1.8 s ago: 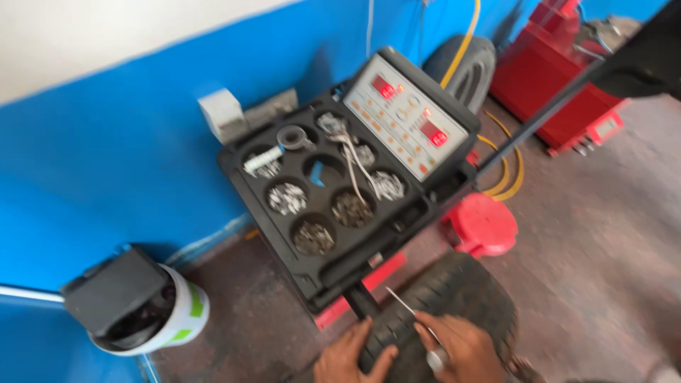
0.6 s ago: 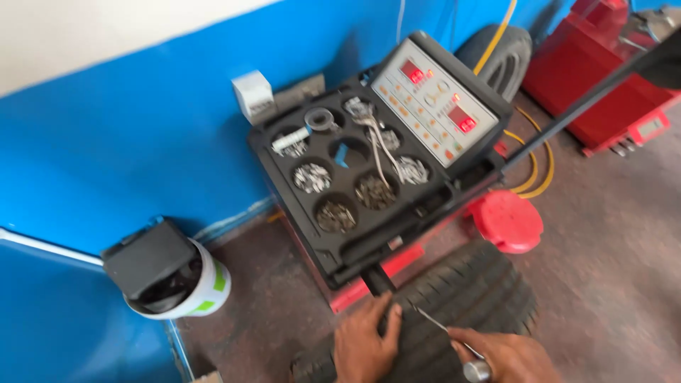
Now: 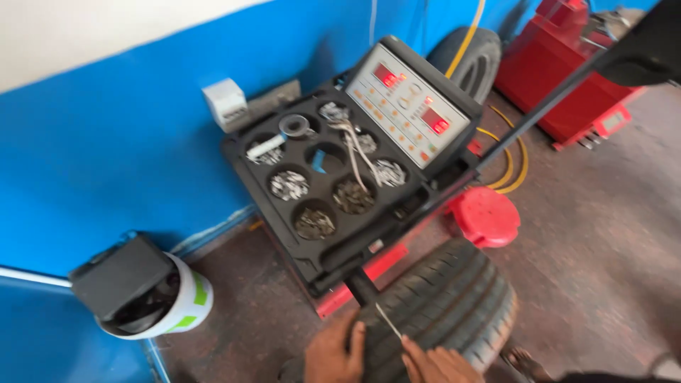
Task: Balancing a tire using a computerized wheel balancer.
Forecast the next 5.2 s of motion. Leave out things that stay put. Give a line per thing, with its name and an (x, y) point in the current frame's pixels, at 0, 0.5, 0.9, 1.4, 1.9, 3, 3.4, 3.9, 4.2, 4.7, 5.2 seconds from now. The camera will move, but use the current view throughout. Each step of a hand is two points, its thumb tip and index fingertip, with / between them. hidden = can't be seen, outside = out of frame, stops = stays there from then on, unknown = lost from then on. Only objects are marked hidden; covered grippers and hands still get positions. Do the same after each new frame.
black car tire with grooved tread: (431, 319) (409, 327) (433, 321) (406, 333) (405, 330) (437, 350) (446, 342) (448, 364) (450, 356) stops
metal pick tool with silver handle: (400, 337) (452, 322) (414, 330) (449, 322) (448, 326) outside outside outside outside outside outside
left hand: (361, 323)/(358, 305) (394, 336)/(364, 307) (374, 349)/(354, 326) (369, 369)/(344, 335) (370, 355)/(346, 321) (433, 311)/(410, 281) (437, 312)/(414, 281) (434, 320)/(412, 292) (428, 320)/(407, 291) stops
right hand: (415, 352)/(416, 335) (452, 333)/(450, 318) (420, 334)/(424, 321) (466, 336)/(455, 322) (447, 346)/(446, 324) outside outside outside outside outside outside

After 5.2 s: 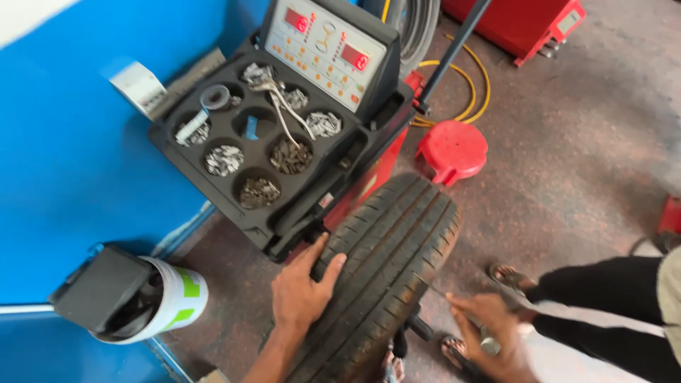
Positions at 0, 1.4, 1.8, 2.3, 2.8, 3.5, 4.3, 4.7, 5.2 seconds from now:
black car tire with grooved tread: (370, 282) (351, 270) (361, 271) (369, 273) (365, 283) (361, 285) (364, 291) (365, 289) (356, 285)
metal pick tool with silver handle: (463, 316) (444, 290) (438, 337) (458, 326) (434, 316) (439, 318) (441, 328) (422, 313) (434, 340)
left hand: (341, 257)/(324, 234) (349, 220)/(332, 204) (351, 231)/(330, 213) (356, 232)/(334, 217) (363, 228)/(343, 214) (364, 227)/(345, 213) (366, 228)/(347, 214) (369, 228)/(346, 213) (363, 224)/(343, 212)
right hand: (451, 314)/(448, 296) (427, 297)/(438, 284) (434, 346)/(436, 328) (447, 330)/(447, 316) (435, 324)/(435, 307) (438, 329)/(434, 307) (435, 327)/(429, 310) (426, 337)/(421, 313) (437, 345)/(429, 319)

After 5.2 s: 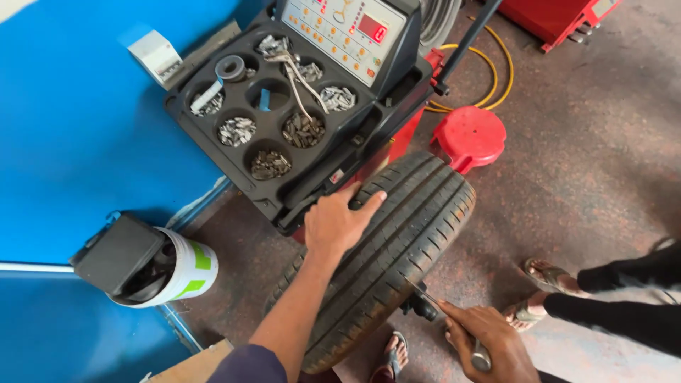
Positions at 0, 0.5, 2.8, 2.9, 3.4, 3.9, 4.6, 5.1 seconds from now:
black car tire with grooved tread: (372, 261) (381, 260) (374, 243) (372, 250) (335, 247) (334, 231) (340, 258) (339, 253)
metal pick tool with silver handle: (449, 321) (438, 311) (450, 302) (424, 281) (368, 231) (382, 235) (338, 248) (357, 247)
left hand: (383, 198)/(363, 186) (385, 196)/(361, 180) (310, 210)/(315, 216) (313, 215)/(318, 227) (304, 215)/(310, 233) (300, 214)/(307, 230) (297, 223)/(305, 240) (290, 217)/(299, 231)
right hand: (451, 326)/(445, 300) (438, 305)/(435, 290) (450, 320)/(449, 307) (423, 266)/(424, 250) (381, 244)/(363, 223) (384, 246)/(379, 236) (355, 258)/(352, 244) (356, 247)/(347, 227)

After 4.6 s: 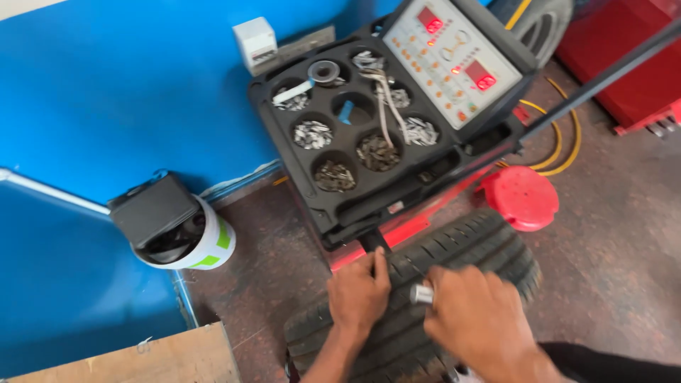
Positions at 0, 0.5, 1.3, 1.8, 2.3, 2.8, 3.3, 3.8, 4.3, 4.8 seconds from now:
black car tire with grooved tread: (415, 300) (415, 295) (402, 297) (407, 299) (409, 293) (406, 300) (403, 295) (408, 299) (424, 298) (401, 297)
metal pick tool with silver handle: (420, 292) (446, 300) (469, 271) (447, 292) (456, 274) (442, 257) (442, 263) (512, 345) (442, 308) (411, 232)
left hand: (380, 251)/(379, 268) (375, 242)/(375, 257) (360, 253)/(361, 270) (350, 263)/(354, 270) (337, 267)/(344, 272) (340, 263)/(345, 271) (346, 261)/(349, 276) (332, 286)/(335, 281) (363, 272)/(360, 270) (374, 268)/(364, 260)
right hand: (438, 309)/(436, 292) (442, 298)/(441, 275) (470, 279)/(472, 261) (450, 304)/(449, 282) (470, 303)/(459, 276) (447, 267)/(442, 247) (458, 301)/(448, 261) (499, 351)/(508, 338) (437, 320)/(443, 304) (443, 258)/(440, 251)

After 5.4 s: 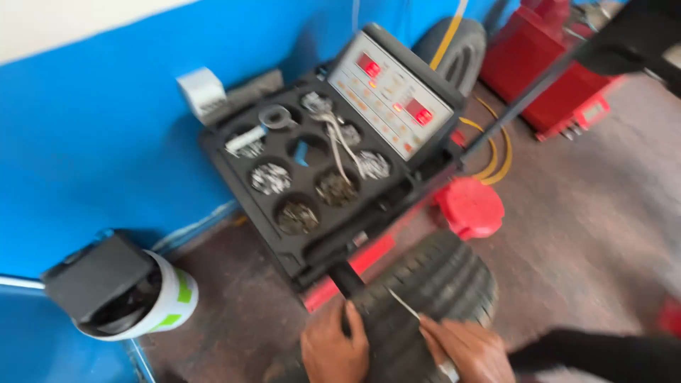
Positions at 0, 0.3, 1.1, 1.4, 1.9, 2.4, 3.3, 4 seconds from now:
black car tire with grooved tread: (404, 317) (399, 323) (387, 316) (371, 323) (380, 316) (385, 326) (374, 336) (370, 341)
metal pick tool with silver handle: (426, 328) (431, 316) (433, 317) (392, 277) (416, 304) (418, 305) (431, 312) (420, 296)
left hand: (350, 301)/(340, 293) (351, 301)/(344, 297) (356, 294)/(346, 289) (353, 293)/(344, 289) (356, 290)/(349, 287) (359, 296)/(351, 285) (360, 331)/(318, 319) (377, 332)/(317, 317)
right hand: (427, 330)/(425, 314) (433, 333)/(427, 310) (443, 332)/(432, 307) (415, 294)/(418, 285) (420, 316)/(418, 299) (422, 324)/(417, 304) (437, 329)/(429, 304) (427, 309)/(425, 292)

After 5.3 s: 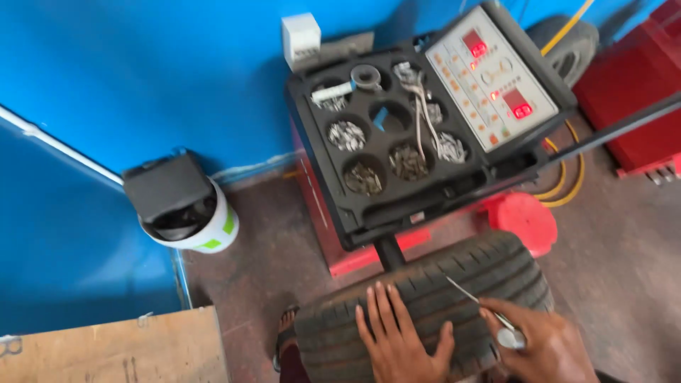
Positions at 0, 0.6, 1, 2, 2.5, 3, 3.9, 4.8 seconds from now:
black car tire with grooved tread: (426, 314) (427, 312) (427, 318) (424, 327) (454, 343) (434, 347) outside (514, 371)
metal pick tool with silver handle: (485, 309) (484, 291) (484, 306) outside outside outside outside outside
left hand: (451, 332)/(388, 295) (450, 327)/(392, 291) (451, 326)/(393, 288) (405, 377)/(374, 314) (402, 347)/(407, 288) (408, 328)/(403, 288) outside outside
right hand: (489, 323)/(489, 308) (465, 331)/(469, 319) (471, 310)/(469, 284) outside/(556, 375) outside outside outside outside

